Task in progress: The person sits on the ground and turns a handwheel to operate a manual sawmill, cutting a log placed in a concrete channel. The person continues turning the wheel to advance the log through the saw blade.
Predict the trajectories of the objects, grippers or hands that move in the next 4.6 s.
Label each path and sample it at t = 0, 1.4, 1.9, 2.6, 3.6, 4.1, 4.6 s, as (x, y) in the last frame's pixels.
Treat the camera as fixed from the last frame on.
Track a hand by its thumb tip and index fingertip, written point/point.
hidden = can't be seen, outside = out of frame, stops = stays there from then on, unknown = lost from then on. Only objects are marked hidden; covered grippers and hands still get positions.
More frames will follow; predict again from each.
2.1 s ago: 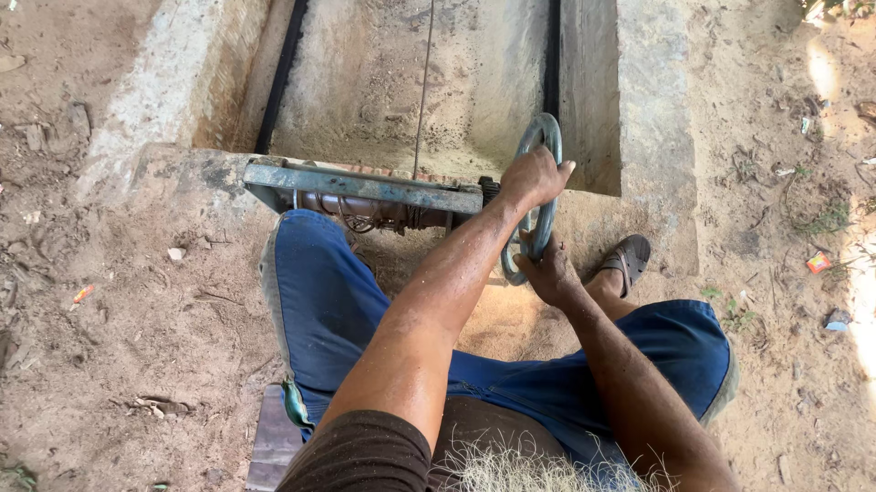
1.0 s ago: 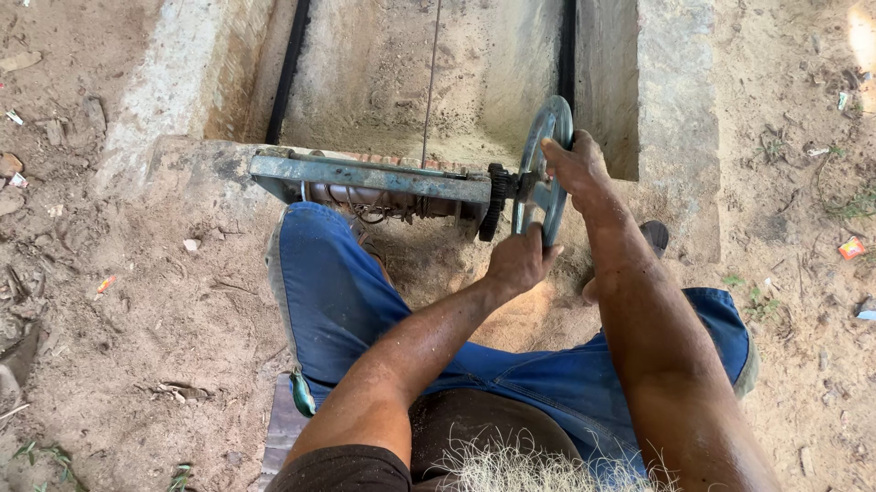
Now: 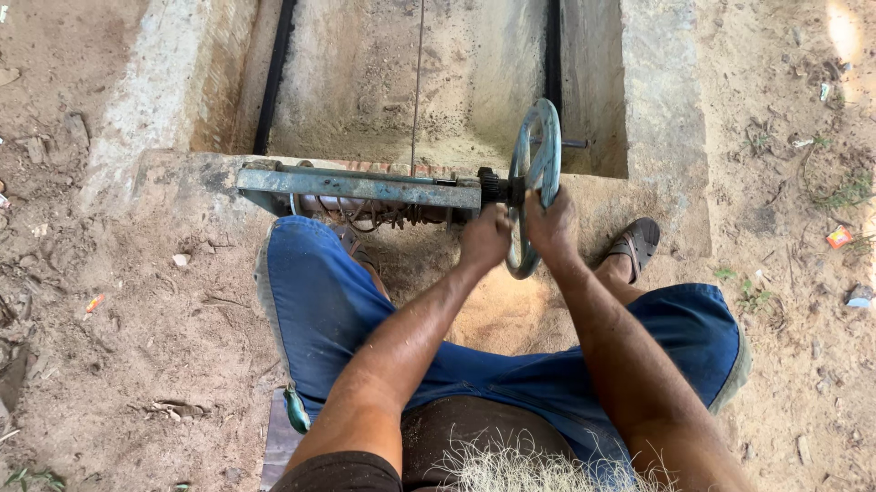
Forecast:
left hand: (503, 219)/(506, 211) (551, 224)/(531, 208) (545, 255)/(530, 236) (499, 214)/(504, 227) (560, 175)/(537, 169) (549, 247)/(533, 227) (499, 217)/(506, 231)
right hand: (532, 191)/(539, 193) (546, 152)/(559, 139) (529, 156)/(564, 114) (529, 194)/(562, 150) (542, 254)/(548, 205) (540, 158)/(550, 153) (521, 194)/(529, 183)

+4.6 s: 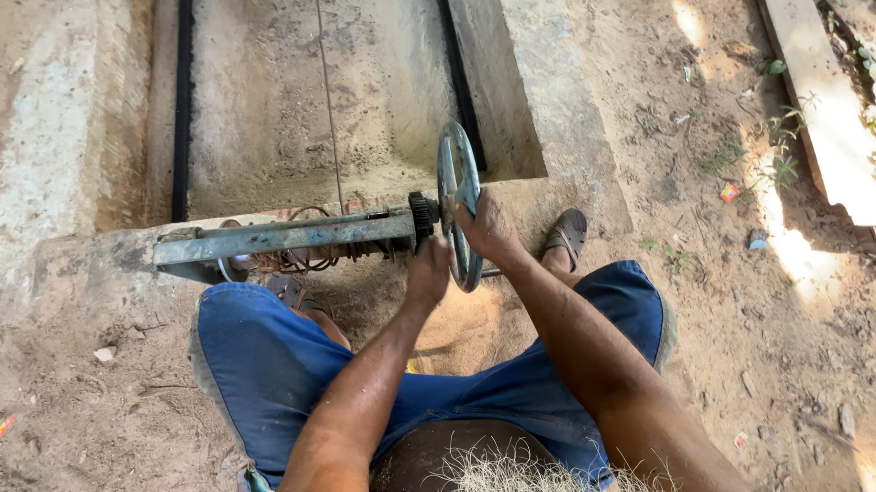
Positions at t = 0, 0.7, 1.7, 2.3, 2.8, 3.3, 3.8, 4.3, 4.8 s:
blue metal handwheel: (460, 206) (461, 205) (481, 180) (480, 186) (477, 192) (478, 193) (474, 189) (479, 198) (465, 205)
left hand: (440, 236)/(450, 247) (477, 153)/(451, 157) (524, 235)/(506, 231) (482, 257)/(480, 260) (516, 143)/(485, 157) (507, 169)/(504, 147) (515, 220)/(497, 211) (515, 259)/(497, 244) (456, 265)/(455, 261)
right hand: (455, 210)/(460, 198) (458, 261)/(472, 264) (477, 130)/(491, 139) (488, 181)/(509, 159) (473, 192)/(501, 177) (517, 236)/(509, 225) (481, 148)/(495, 136) (475, 153)/(477, 153) (472, 190)/(481, 180)

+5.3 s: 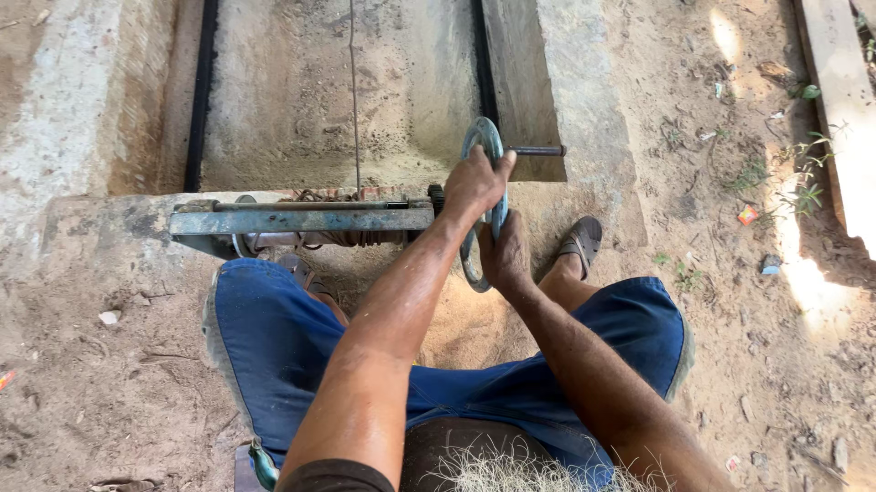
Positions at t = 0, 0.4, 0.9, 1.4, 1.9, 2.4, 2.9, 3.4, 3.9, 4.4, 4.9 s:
left hand: (508, 155)/(474, 151) (515, 175)/(490, 166) (512, 230)/(482, 197) (507, 265)/(479, 228) (501, 284)/(484, 252) (455, 239)/(456, 242) (495, 145)/(469, 146) (506, 198)/(483, 194) (507, 224)/(487, 213) (502, 259)/(486, 235) (470, 284)/(478, 267)
right hand: (484, 230)/(498, 225) (499, 266)/(509, 251) (498, 171)/(506, 153) (477, 157)/(499, 140) (479, 169)/(489, 168) (481, 206)/(492, 202) (465, 262)/(472, 274) (488, 271)/(490, 266) (496, 145)/(496, 154) (468, 167)/(483, 165) (478, 202)/(484, 192)

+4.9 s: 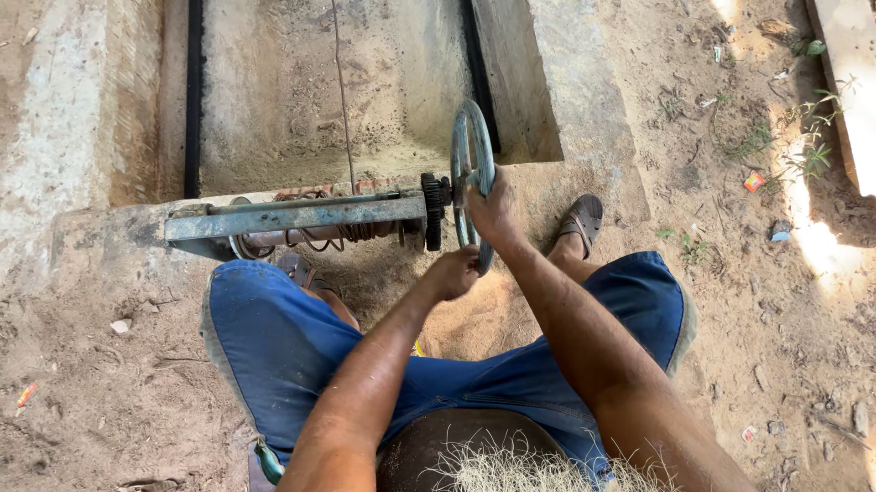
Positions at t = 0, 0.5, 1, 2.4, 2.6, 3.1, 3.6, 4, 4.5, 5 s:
left hand: (473, 270)/(480, 252) (472, 139)/(458, 146) (500, 154)/(471, 151) (506, 241)/(486, 210) (467, 231)/(464, 217) (470, 135)/(453, 138) (498, 160)/(465, 144) (501, 170)/(469, 152) (503, 215)/(475, 184) (503, 233)/(477, 196)
right hand: (474, 186)/(480, 176) (471, 210)/(475, 202) (464, 237)/(471, 232) (477, 162)/(488, 142) (483, 167)/(490, 150) (480, 196)/(486, 177) (464, 213)/(486, 181) (506, 239)/(500, 219) (464, 148)/(482, 134) (473, 162)/(484, 151)

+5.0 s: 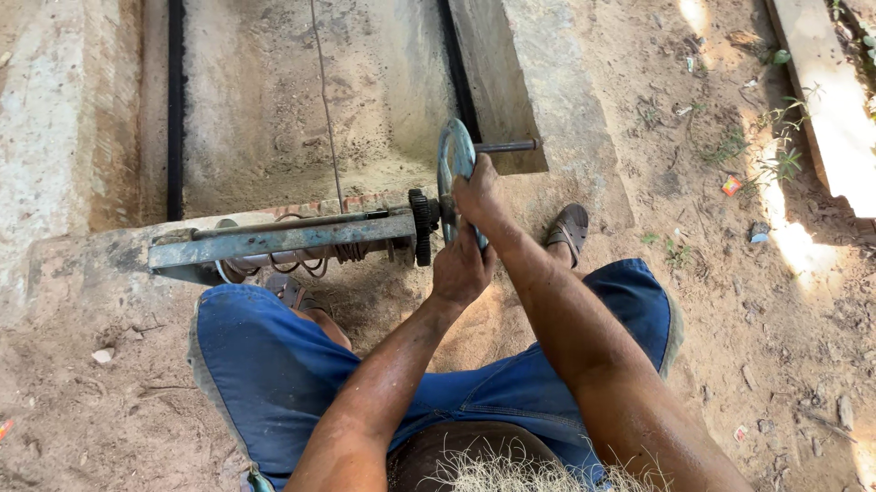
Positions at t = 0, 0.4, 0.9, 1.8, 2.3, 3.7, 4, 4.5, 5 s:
left hand: (492, 245)/(465, 210) (433, 200)/(428, 193) (481, 144)/(447, 145) (492, 194)/(473, 204) (498, 234)/(479, 222) (485, 162)/(461, 164) (494, 198)/(470, 190) (495, 254)/(471, 228) (444, 220)/(442, 217)
right hand: (459, 176)/(470, 165) (458, 187)/(472, 169) (461, 219)/(472, 201) (495, 172)/(503, 161) (454, 157)/(478, 139) (462, 260)/(472, 249) (505, 237)/(498, 228) (453, 160)/(483, 135) (470, 213)/(482, 201)

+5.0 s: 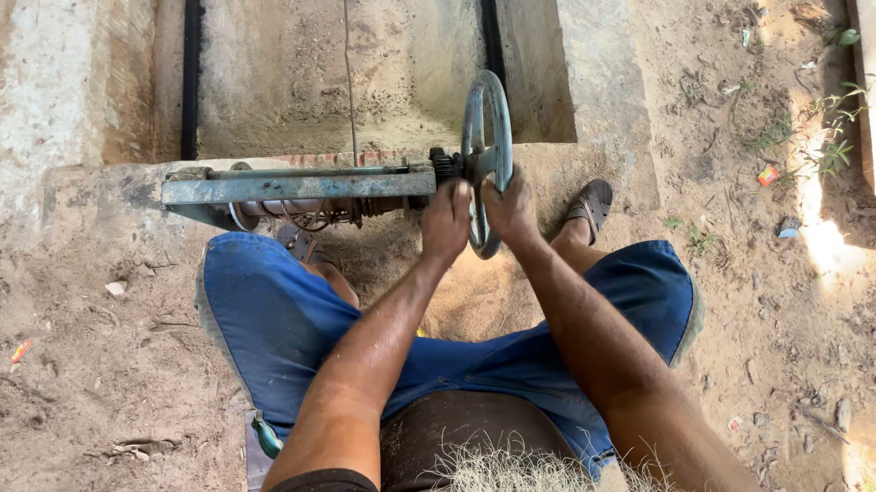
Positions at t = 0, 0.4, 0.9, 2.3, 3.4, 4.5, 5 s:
left hand: (463, 185)/(461, 181) (504, 101)/(479, 108) (514, 144)/(490, 139) (463, 222)/(456, 208) (502, 141)/(477, 129) (499, 238)/(486, 215) (454, 140)/(448, 132)
right hand: (490, 180)/(503, 168) (480, 208)/(483, 212) (473, 245)/(477, 242) (480, 151)/(489, 145) (481, 246)/(481, 209) (481, 149)/(496, 138) (464, 204)/(484, 169)

